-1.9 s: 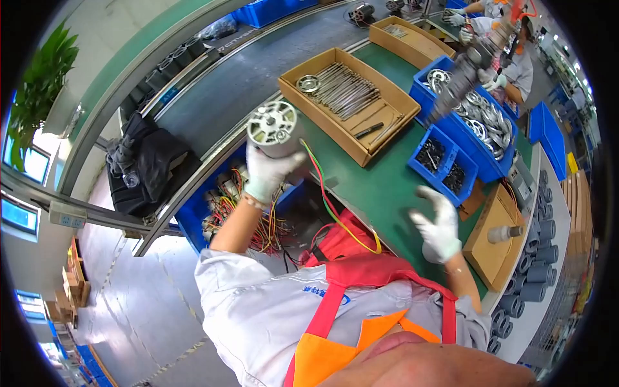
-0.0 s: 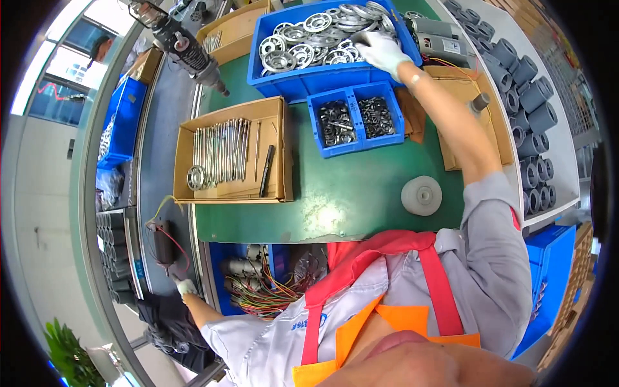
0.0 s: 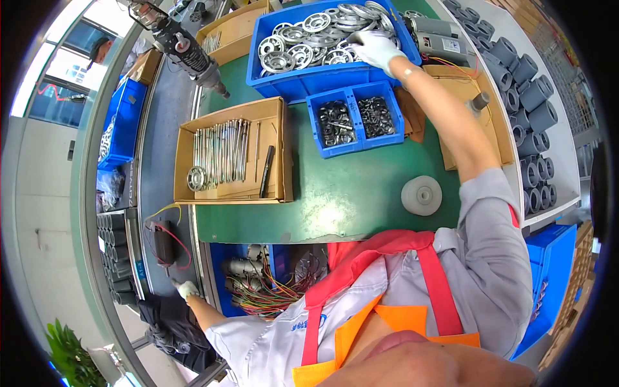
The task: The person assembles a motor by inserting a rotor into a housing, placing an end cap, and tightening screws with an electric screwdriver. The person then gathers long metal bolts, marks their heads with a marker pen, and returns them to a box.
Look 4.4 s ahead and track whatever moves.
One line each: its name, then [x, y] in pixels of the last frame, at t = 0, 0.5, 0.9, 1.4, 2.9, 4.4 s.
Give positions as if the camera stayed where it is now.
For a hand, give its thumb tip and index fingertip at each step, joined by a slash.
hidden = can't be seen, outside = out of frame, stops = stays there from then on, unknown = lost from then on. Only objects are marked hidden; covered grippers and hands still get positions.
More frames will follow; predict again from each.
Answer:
round silver end plate: hidden [404, 101] [426, 201] [426, 197] [426, 197] [424, 202]
rotor with copper windings: hidden hidden hidden hidden [540, 226] [455, 189]
left hand: [178, 271]/[173, 268] [287, 180]/[286, 164] [343, 132]/[339, 122] [317, 116]/[312, 109] [406, 193]/[410, 183] [436, 213]/[424, 175]
right hand: [360, 48]/[363, 43] [421, 95]/[417, 85] [436, 199]/[436, 176] [562, 267]/[564, 266] [534, 233]/[541, 215] [443, 193]/[448, 174]

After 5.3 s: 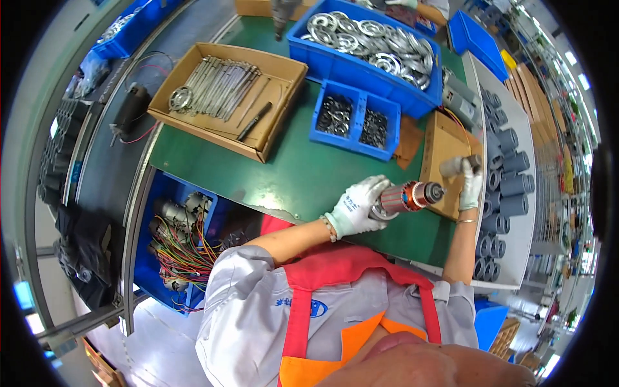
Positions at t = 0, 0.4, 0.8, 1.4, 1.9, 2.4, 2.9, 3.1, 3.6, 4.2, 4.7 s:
rotor with copper windings: [406, 197] [402, 193] [385, 195] [374, 192] [393, 196] [393, 196] [393, 196] hidden hidden hidden [417, 193]
white guide sleeve with metal tip: [458, 165] [486, 177] [447, 184] [447, 184] [447, 184] [447, 184] [447, 184] [447, 184] [457, 186] [442, 148] [434, 131]
gray cylindrical motor housing: hidden hidden hidden hidden [488, 236] [428, 254] [399, 296] [535, 243] [472, 191] [438, 190] [420, 190]
left hand: [381, 225]/[385, 182] [395, 213]/[392, 179] [379, 210]/[381, 185] [368, 206]/[368, 174] [364, 239]/[368, 226] [412, 273]/[431, 223] [384, 305]/[404, 198] [443, 245]/[482, 88] [439, 233]/[467, 165] [401, 222]/[418, 182] [392, 235]/[409, 175]
right hand: [467, 161]/[477, 155] [494, 179]/[492, 144] [446, 195]/[464, 151] [467, 243]/[472, 245] [493, 239]/[500, 239] [421, 280]/[427, 265] [436, 208]/[457, 170] [403, 208]/[410, 182] [470, 207]/[483, 159] [438, 191]/[442, 166] [461, 127]/[460, 121]

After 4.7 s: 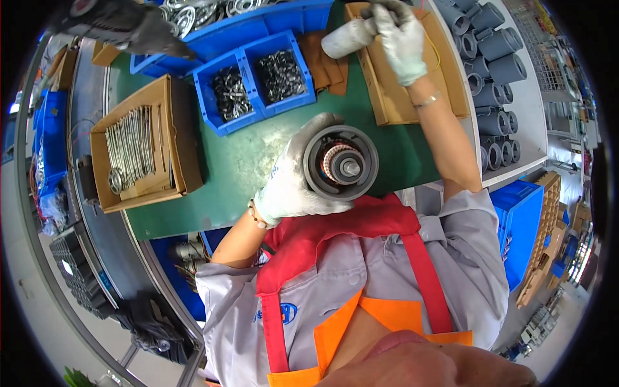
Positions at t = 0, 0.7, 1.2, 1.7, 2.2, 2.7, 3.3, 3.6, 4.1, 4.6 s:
gray cylindrical motor housing: [340, 163] [332, 163] [332, 162] [334, 161] [324, 171] [324, 171] [324, 171] [324, 171] [324, 171] [334, 164]
vented metal end cap with wires: hidden hidden hidden hidden hidden hidden [173, 245] [205, 185] [378, 182] [403, 132]
left hand: [348, 208]/[336, 123] [336, 171]/[315, 130] [337, 178]/[308, 129] [334, 170]/[313, 133] [174, 271]/[168, 271] [193, 239]/[192, 241] [168, 270]/[168, 254] [189, 222]/[201, 186] [346, 217]/[353, 194] [348, 182]/[327, 130]
right hand: [384, 12]/[379, 5] [353, 196]/[342, 111] [347, 187]/[342, 112] [292, 81]/[285, 69] [285, 70]/[282, 57] [294, 71]/[276, 60] [305, 56]/[286, 47] [365, 175]/[353, 157] [360, 232]/[456, 125] [379, 163]/[407, 74]

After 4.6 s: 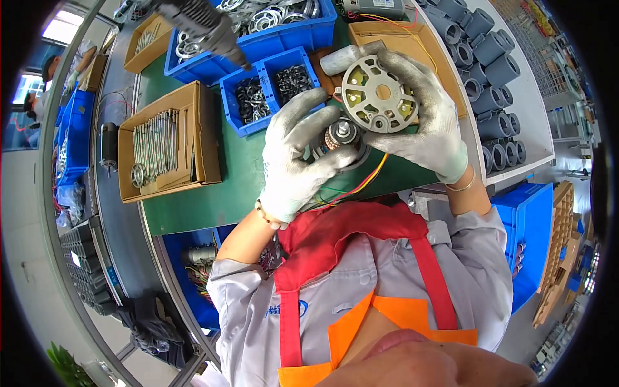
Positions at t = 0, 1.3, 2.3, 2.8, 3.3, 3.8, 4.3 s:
gray cylindrical motor housing: [339, 147] [321, 160] stops
vented metal end cap with wires: [381, 94] [340, 129] [345, 133] stops
long metal bolt: hidden hidden hidden [166, 161] [252, 66] [336, 46] [344, 61]
long metal bolt: hidden hidden hidden hidden hidden [469, 58] [417, 163]
left hand: [349, 156]/[330, 112] [305, 153]/[285, 105] [190, 139]/[182, 144] [178, 159]/[171, 143] [274, 77]/[283, 58] [330, 84]/[338, 77] [334, 104]/[351, 95]
right hand: [374, 136]/[386, 60] [353, 174]/[342, 94] [362, 179]/[357, 95] [405, 52]/[400, 44] [387, 45]/[386, 40] [507, 44]/[500, 25] [429, 153]/[411, 131]

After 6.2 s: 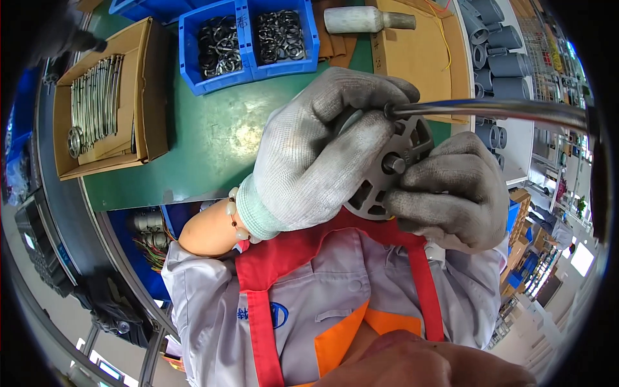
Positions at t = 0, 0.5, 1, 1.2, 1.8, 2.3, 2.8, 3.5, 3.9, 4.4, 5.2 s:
gray cylindrical motor housing: hidden hidden hidden hidden [318, 162] hidden hidden hidden hidden [337, 213] [334, 178]
vented metal end cap with wires: [389, 163] [389, 163] [389, 163] [389, 163] [374, 170] [372, 168] [373, 173] [377, 164] [377, 164] [378, 153] [376, 150]
long metal bolt: [484, 109] [484, 110] [484, 108] [480, 99] hidden hidden hidden hidden [393, 123] [386, 102] [376, 101]
long metal bolt: hidden hidden hidden [384, 205] [388, 217] [384, 214] [377, 210] [381, 211] [386, 204] [371, 171] [365, 172]
black electric screwdriver: [63, 37] [63, 37] [63, 37] [63, 37] [63, 37] [63, 37] [63, 37] [63, 37] [63, 37] hidden [544, 196]
left hand: [367, 125]/[393, 98] [372, 127]/[394, 101] [370, 126]/[393, 99] [365, 119]/[390, 100] [354, 208]/[350, 100] [355, 257]/[385, 96] [347, 256]/[379, 101] [364, 213]/[379, 90] [356, 168]/[370, 94] [342, 150]/[351, 67] [324, 110]/[321, 78]
right hand: [403, 235]/[396, 203] [397, 234]/[395, 205] [397, 232]/[394, 204] [391, 239]/[395, 195] [412, 175]/[390, 104] [403, 181]/[397, 121] [403, 187]/[396, 129] [410, 155]/[397, 104] [395, 135]/[416, 106] unknown

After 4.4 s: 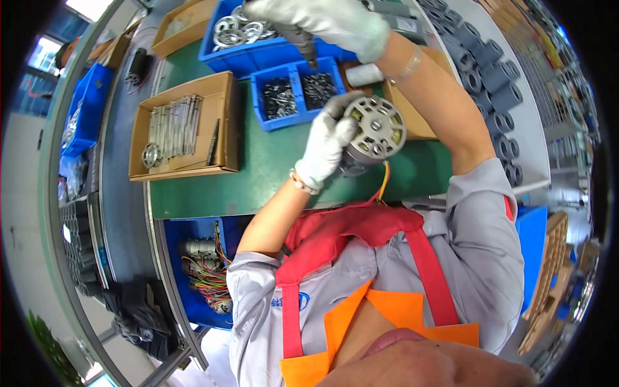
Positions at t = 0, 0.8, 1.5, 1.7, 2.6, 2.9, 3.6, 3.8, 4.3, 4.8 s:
gray cylindrical motor housing: [355, 160] [355, 164] [360, 162] [360, 162] hidden hidden [367, 155] [383, 151] [361, 158] [251, 229]
vented metal end cap with wires: [373, 129] [373, 129] [373, 130] [372, 129] hidden hidden [346, 136] [367, 134] [358, 116] [192, 247]
long metal bolt: [374, 106] [370, 108] [367, 110] [364, 107] hidden hidden hidden [355, 111] [350, 88] hidden
long metal bolt: [377, 149] [375, 152] [372, 154] [371, 154] hidden hidden [338, 162] [356, 160] [360, 137] hidden
black electric screwdriver: [295, 29] [386, 68] [369, 25] [354, 27] [305, 61] [292, 61] [252, 12] outside outside outside
left hand: [351, 124]/[357, 97] [348, 126]/[345, 110] [351, 125]/[349, 102] [348, 124]/[347, 102] [343, 127]/[341, 108] [337, 125]/[336, 105] [314, 129]/[309, 100] [338, 141]/[331, 95] [377, 166]/[353, 106] [216, 284]/[204, 209]
right hand: [245, 14]/outside [364, 139]/[356, 67] [357, 40]/[356, 1] [356, 42]/[345, 11] [364, 144]/[362, 72] [355, 145]/[351, 76] [346, 59]/[333, 13] [384, 37]/outside [390, 163]/[386, 112] [307, 225]/[306, 214]

